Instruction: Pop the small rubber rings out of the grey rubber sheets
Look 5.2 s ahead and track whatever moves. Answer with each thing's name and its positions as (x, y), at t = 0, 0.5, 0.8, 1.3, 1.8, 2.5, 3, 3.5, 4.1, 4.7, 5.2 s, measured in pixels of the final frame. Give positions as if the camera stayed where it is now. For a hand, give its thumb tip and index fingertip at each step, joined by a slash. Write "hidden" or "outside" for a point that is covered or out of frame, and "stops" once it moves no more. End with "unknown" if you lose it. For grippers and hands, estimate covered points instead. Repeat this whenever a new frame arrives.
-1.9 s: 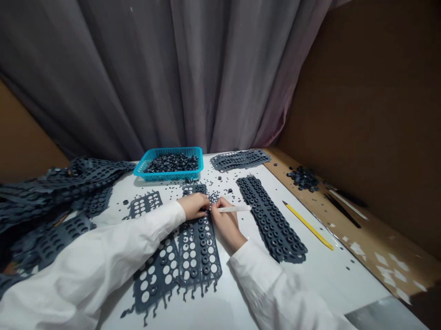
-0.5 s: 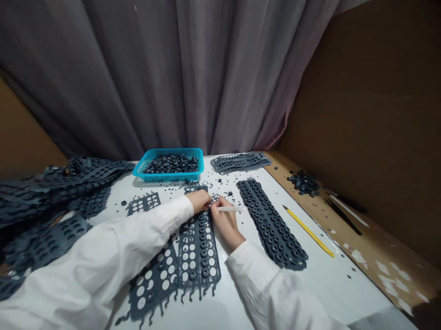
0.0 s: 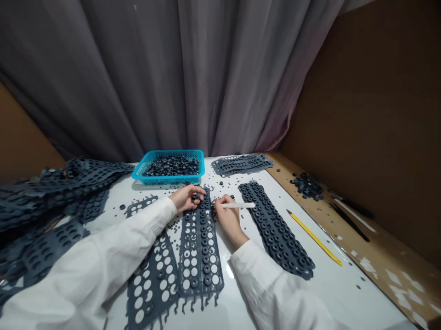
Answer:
white pen-like tool: (238, 205) (235, 207) (233, 208) (235, 198) (233, 199) (231, 201) (231, 201) (232, 200) (238, 200) (257, 208) hidden
grey rubber sheet with rings: (199, 246) (200, 246) (200, 246) (200, 244) (201, 244) (200, 244) (199, 245) (200, 242) (201, 238) (200, 228) (200, 290)
left hand: (202, 188)/(204, 194) (208, 209)/(209, 207) (210, 202)/(208, 203) (205, 188)/(205, 190) (207, 193)/(210, 197) (209, 193)/(207, 195) (208, 203)/(209, 203) (207, 195)/(206, 195) (193, 159)/(189, 152) (200, 273)/(198, 279) outside/(204, 322)
right hand: (217, 200)/(220, 207) (216, 201)/(219, 208) (216, 202)/(219, 209) (217, 193)/(220, 200) (216, 195)/(218, 202) (216, 197)/(219, 203) (216, 197)/(218, 203) (216, 197)/(219, 203) (220, 191)/(221, 198) (230, 191)/(231, 199) unknown

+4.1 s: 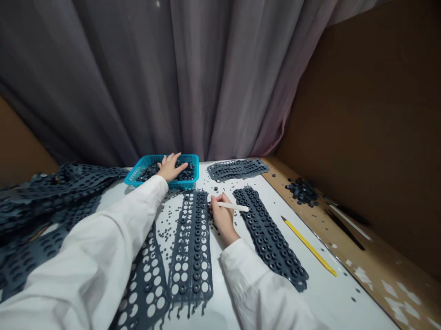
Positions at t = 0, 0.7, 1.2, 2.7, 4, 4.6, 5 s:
white pen-like tool: (232, 206) (249, 216) hidden (230, 233) (229, 225) (232, 225) (230, 219)
grey rubber sheet with rings: (193, 247) (192, 236) (189, 302) (191, 300) (191, 300) (193, 294) (192, 296)
handful of small dark rubber rings: hidden hidden hidden hidden (197, 221) (179, 202) (194, 209)
left hand: (187, 165)/(184, 157) (189, 285)/(187, 291) outside (189, 211)/(189, 213) (198, 228)/(202, 225) (183, 198)/(182, 198) (202, 216)/(200, 212)
right hand: (214, 197)/(215, 204) (222, 198)/(224, 206) unknown

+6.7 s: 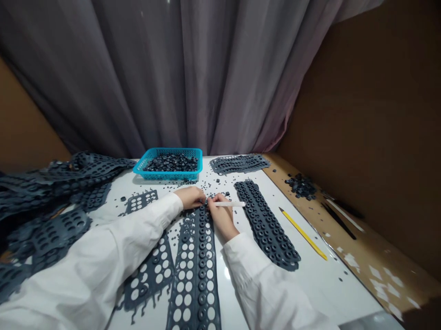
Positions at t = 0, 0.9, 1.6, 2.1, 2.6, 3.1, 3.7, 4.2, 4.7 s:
grey rubber sheet with rings: (196, 266) (195, 267) (196, 255) (196, 255) (196, 255) (195, 236) (194, 250) (195, 249) (195, 254)
handful of small dark rubber rings: hidden hidden (187, 189) (191, 178) hidden hidden hidden hidden hidden
left hand: (200, 205)/(203, 206) (203, 204)/(202, 208) (192, 180)/(196, 183) (194, 168)/(197, 175) unknown

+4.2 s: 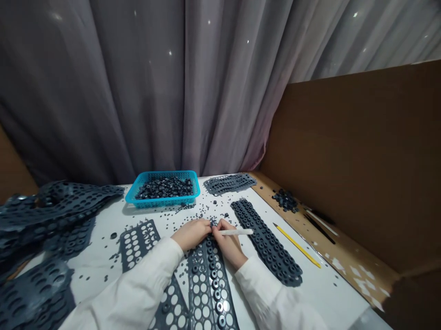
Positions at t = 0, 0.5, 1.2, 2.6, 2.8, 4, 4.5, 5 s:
white pen-like tool: (235, 232) (235, 233) (230, 266) (240, 235) (240, 236) stops
right hand: (215, 227)/(217, 234) (215, 227)/(218, 234) (214, 234)/(207, 233) (221, 230)/(222, 235) (221, 231)/(222, 236) stops

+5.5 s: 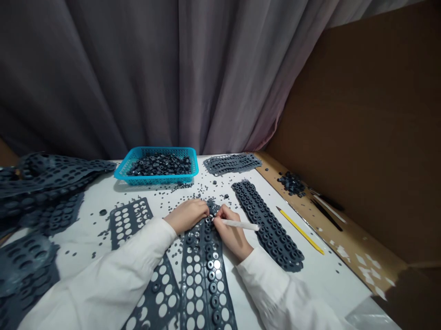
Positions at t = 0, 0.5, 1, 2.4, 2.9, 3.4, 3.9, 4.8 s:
handful of small dark rubber rings: hidden (197, 196) hidden (200, 211) (199, 202) (187, 210) hidden hidden
left hand: (207, 213)/(207, 217) (197, 192)/(200, 194) (205, 211)/(206, 210) (207, 215)/(211, 207) (200, 197)/(205, 199) (195, 197)/(204, 204) (200, 213)/(205, 212) (204, 207)/(205, 209)

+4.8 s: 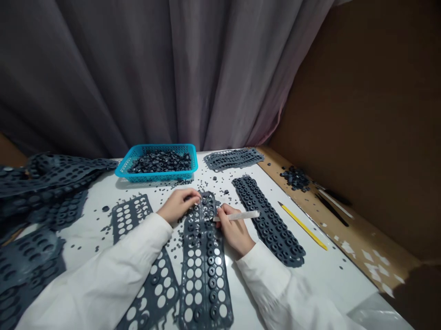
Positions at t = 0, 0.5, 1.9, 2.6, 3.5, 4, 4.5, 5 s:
white pen-like tool: (239, 215) (243, 216) (250, 216) (244, 219) (249, 222) (247, 226) (246, 228) (246, 230)
handful of small dark rubber rings: hidden hidden (190, 205) (202, 222) (197, 214) (200, 221) (202, 228) (186, 202)
left hand: (202, 203)/(203, 205) (205, 207)/(201, 213) (197, 198)/(199, 198) (210, 229)/(214, 227) (208, 219)/(208, 220) (211, 225)/(212, 228) (208, 235)/(216, 235) (195, 195)/(194, 197)
right hand: (218, 207)/(219, 222) (220, 208)/(223, 223) (223, 207)/(226, 222) (220, 211)/(223, 226) (224, 214)/(226, 229) (221, 217)/(224, 232) stops

